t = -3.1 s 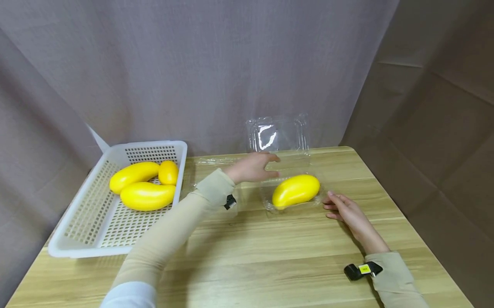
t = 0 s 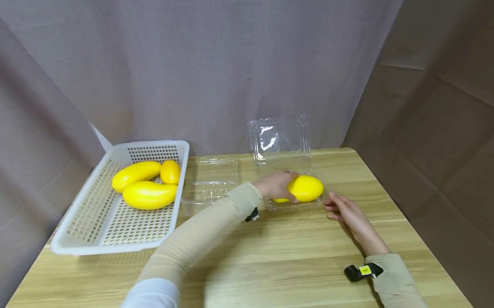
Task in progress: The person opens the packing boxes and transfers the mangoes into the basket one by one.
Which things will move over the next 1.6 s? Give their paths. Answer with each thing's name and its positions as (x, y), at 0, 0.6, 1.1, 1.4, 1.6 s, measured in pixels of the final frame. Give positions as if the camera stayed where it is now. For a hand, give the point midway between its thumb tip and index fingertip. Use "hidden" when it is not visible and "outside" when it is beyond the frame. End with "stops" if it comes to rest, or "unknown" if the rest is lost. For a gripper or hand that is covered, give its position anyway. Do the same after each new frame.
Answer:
large yellow mango: (299, 189) (292, 171) (276, 169) (257, 168) (244, 167)
left hand: (306, 188) (299, 169) (283, 168) (264, 167) (252, 166)

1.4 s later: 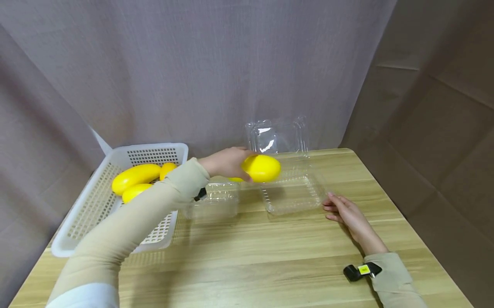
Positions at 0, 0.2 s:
large yellow mango: (255, 169) (243, 168)
left hand: (263, 168) (250, 167)

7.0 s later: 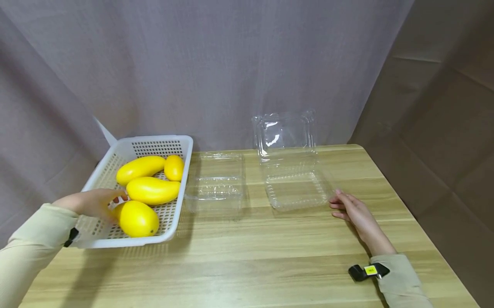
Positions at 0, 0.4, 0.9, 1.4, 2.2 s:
clear plastic clamshell box: (291, 171) (291, 171) (290, 173) (291, 178) (287, 184)
left hand: (134, 212) (137, 212) (134, 211) (134, 208) (140, 201)

